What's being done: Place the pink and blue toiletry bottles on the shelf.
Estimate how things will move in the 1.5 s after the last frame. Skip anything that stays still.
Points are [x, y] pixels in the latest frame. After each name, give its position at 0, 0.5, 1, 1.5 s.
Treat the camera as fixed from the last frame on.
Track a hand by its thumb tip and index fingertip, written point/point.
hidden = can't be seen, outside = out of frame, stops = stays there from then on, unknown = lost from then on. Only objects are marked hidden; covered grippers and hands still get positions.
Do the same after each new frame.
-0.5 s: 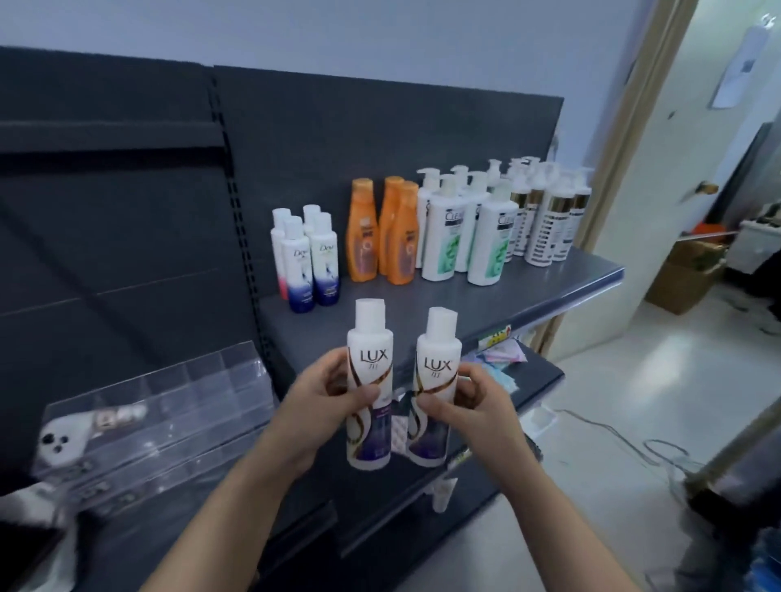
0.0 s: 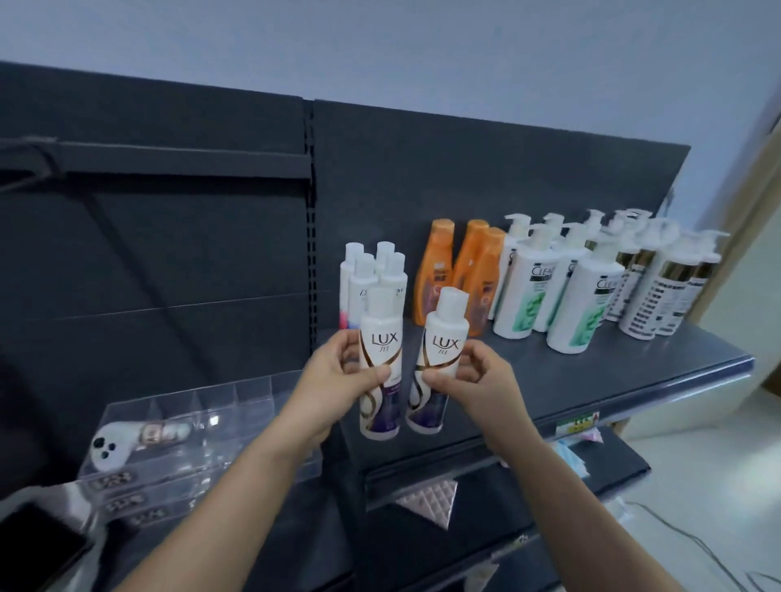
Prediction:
white and purple LUX bottle: [381, 366] [375, 332] [369, 331] [369, 326]
white and purple LUX bottle: [438, 364] [414, 330] [403, 327] [398, 323]
left hand: [386, 371]/[379, 339] [381, 340]/[370, 311] [377, 344]/[360, 312] [370, 345]/[365, 322]
right hand: [425, 378]/[438, 353] [407, 344]/[415, 318] [398, 343]/[400, 316] [393, 348]/[397, 323]

